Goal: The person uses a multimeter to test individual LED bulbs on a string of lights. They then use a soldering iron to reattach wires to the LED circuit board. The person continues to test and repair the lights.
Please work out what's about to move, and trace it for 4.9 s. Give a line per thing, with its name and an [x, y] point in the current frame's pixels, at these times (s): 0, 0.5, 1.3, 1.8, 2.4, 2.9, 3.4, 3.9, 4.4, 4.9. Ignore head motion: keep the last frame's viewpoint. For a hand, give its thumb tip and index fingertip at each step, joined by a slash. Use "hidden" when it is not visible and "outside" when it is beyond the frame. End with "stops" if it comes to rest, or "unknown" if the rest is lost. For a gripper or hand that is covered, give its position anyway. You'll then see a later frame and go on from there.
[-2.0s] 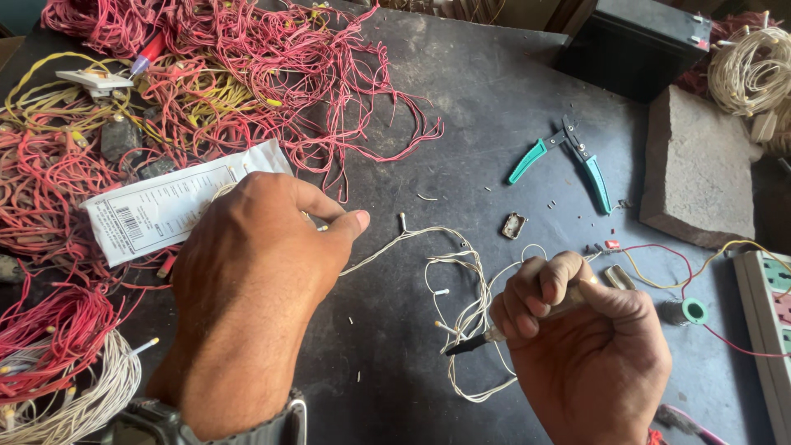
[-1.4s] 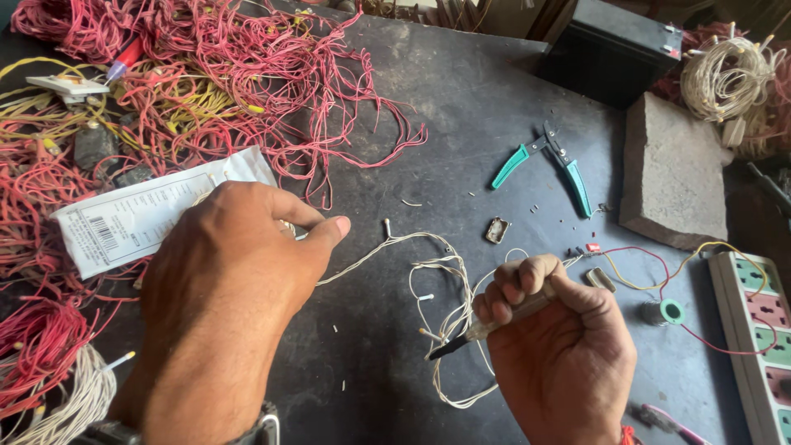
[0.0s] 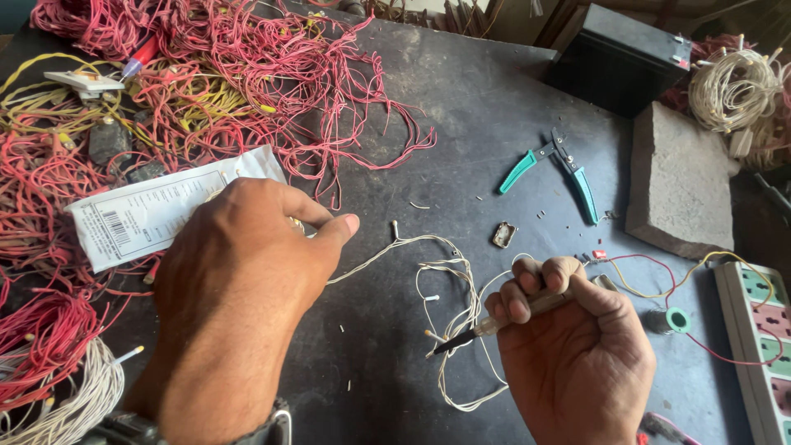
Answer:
clear tester screwdriver with black tip: [501, 320] [500, 318] [495, 324] [498, 324] [499, 321] [497, 323] [493, 325] [491, 326] [494, 321] [495, 280]
left hand: [350, 227]/[322, 233] [351, 225]/[323, 231] [348, 225]/[320, 229] [346, 226]/[321, 230] [348, 226]/[321, 233] [350, 225]/[321, 230] [369, 230]/[342, 235] [398, 272]/[363, 264] [398, 279]/[366, 273] [392, 271]/[358, 254]
right hand: [592, 281]/[557, 284] [591, 279]/[558, 283] [580, 283]/[546, 288] [585, 281]/[552, 287] [589, 281]/[556, 287] [585, 284]/[550, 287] [581, 281]/[549, 288] [582, 281]/[550, 289] [585, 278]/[553, 284] [581, 246]/[551, 253]

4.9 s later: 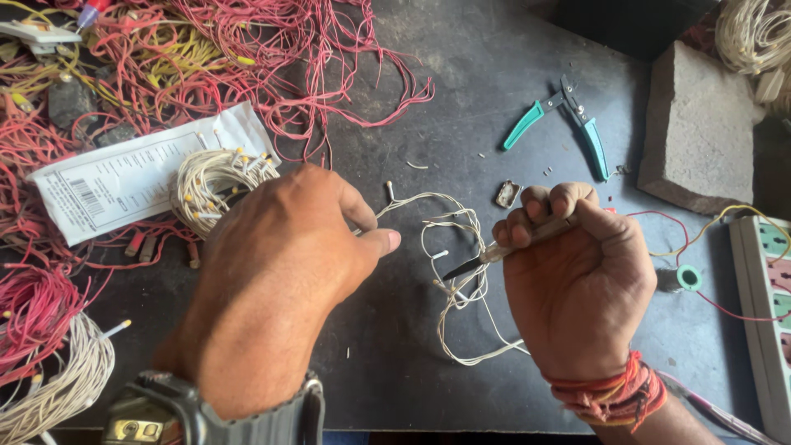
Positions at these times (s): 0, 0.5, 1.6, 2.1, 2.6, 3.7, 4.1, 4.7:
clear tester screwdriver with black tip: [504, 247] [527, 234] [560, 262] [546, 261] [573, 253] outside outside [753, 204]
left hand: [392, 240]/[354, 223] [374, 250]/[357, 244] [440, 249]/[412, 249] [437, 259]/[405, 257] [392, 268]/[365, 263] outside [680, 207]/[680, 183] [553, 218]/[554, 193]
right hand: [601, 207]/[567, 216] [637, 187]/[600, 197] [656, 221]/[637, 237] [631, 218]/[618, 237] [690, 203]/[663, 227] outside outside outside

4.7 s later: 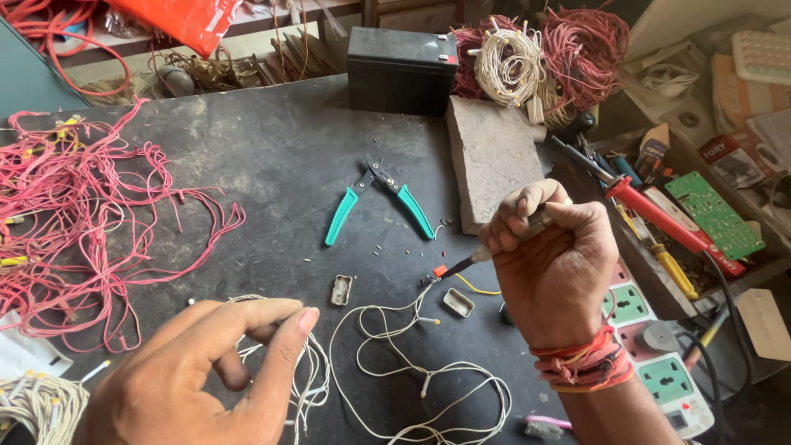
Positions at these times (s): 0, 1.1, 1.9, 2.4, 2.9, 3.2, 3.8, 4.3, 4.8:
clear tester screwdriver with black tip: [487, 250] [485, 250] [474, 254] [473, 255] [480, 251] [484, 248] [727, 275] [748, 269] hidden
small circuit board with red and yellow leads: [436, 273] [436, 273] [436, 273] [436, 273] [436, 273] [436, 273] [436, 273] [427, 278] [420, 283]
left hand: [301, 341]/[295, 314] [291, 317]/[273, 307] [282, 318]/[266, 306] [281, 321]/[263, 313] [280, 314]/[264, 306] [273, 325]/[262, 320] [606, 270]/[609, 261] [609, 233]/[603, 246] [609, 249]/[606, 249]
right hand: [560, 206]/[535, 215] [560, 208]/[531, 217] [543, 215]/[516, 223] [541, 216]/[515, 224] unknown

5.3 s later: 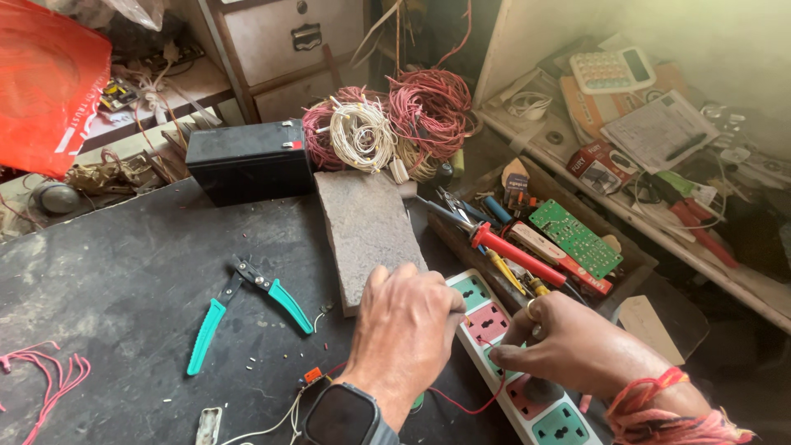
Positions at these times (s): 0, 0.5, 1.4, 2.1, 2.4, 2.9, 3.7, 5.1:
clear tester screwdriver with black tip: hidden hidden [546, 274] [279, 400] [286, 394] [279, 393] [278, 417] hidden
white LED light string: [272, 428] [272, 428] [272, 428] [272, 428] [272, 428] [272, 428] [272, 428] outside
left hand: [459, 314]/[455, 314] [465, 319]/[457, 315] outside/[212, 435] outside outside outside outside outside
right hand: [491, 355]/[519, 365] [494, 356]/[519, 364] [492, 264]/[496, 290] [336, 329]/[305, 345] [345, 325]/[313, 338] [337, 327]/[306, 342] [352, 359]/[323, 385] [337, 422]/[338, 366]

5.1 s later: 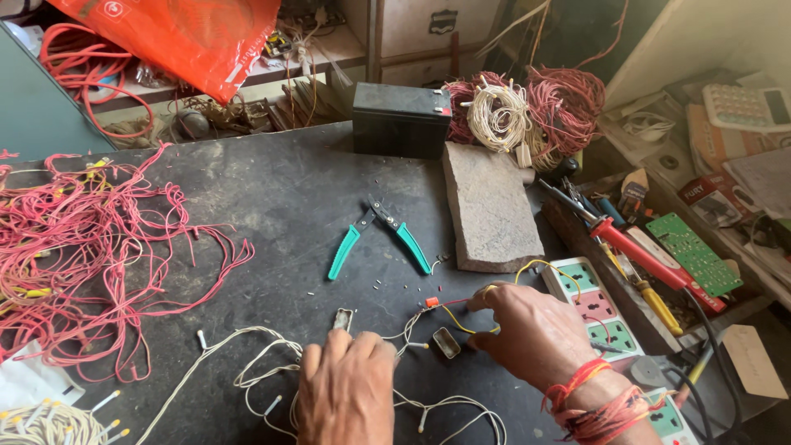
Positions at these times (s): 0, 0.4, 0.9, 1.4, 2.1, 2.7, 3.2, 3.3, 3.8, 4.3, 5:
clear tester screwdriver with black tip: hidden hidden [484, 326] [482, 326] hidden hidden hidden hidden hidden [590, 335] [582, 334]
small circuit board with red and yellow leads: [430, 304] [428, 303] [424, 304] [424, 303] [422, 308] [426, 302] [430, 320] [426, 319] [426, 310] [421, 312] [418, 323]
left hand: [390, 363]/[388, 356] [385, 336]/[376, 325] [377, 336]/[374, 318] [372, 350]/[372, 342] [391, 344]/[382, 341] [388, 326]/[373, 311] [395, 340]/[381, 342] [391, 342]/[379, 348] [393, 326]/[385, 333] [385, 308]/[392, 332] [383, 332]/[370, 344]
right hand: [469, 341]/[473, 300] [467, 341]/[466, 300] [466, 332]/[467, 306] [459, 333]/[463, 313] [461, 333]/[467, 313] [467, 311]/[467, 292] [471, 300]/[464, 294] [469, 302]/[464, 295] [464, 304]/[464, 284] [453, 333]/[450, 304] [458, 296]/[456, 288]

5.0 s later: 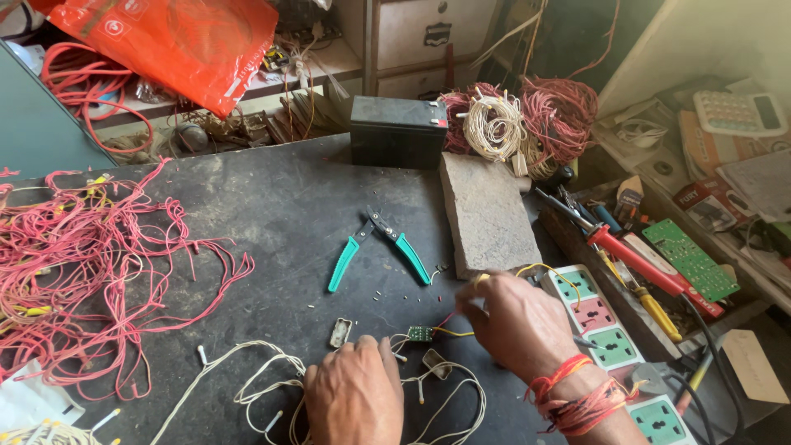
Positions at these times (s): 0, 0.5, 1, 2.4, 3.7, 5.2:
clear tester screwdriver with black tip: [585, 342] hidden hidden [477, 301] [457, 299] [415, 326]
teal-handled wire cutters: [376, 242] [368, 239] [441, 296] [431, 305] stops
white LED light string: [297, 388] [291, 392] [290, 397] [296, 413] stops
left hand: [386, 343]/[372, 356] [377, 345]/[367, 357] [381, 350]/[366, 361] [204, 351]/[189, 345] [61, 349]/[61, 356] outside
right hand: [460, 306]/[457, 298] [400, 251]/[417, 246] [470, 324]/[484, 310] [547, 257]/[525, 261] [518, 251]/[498, 257] [481, 260]/[454, 273]

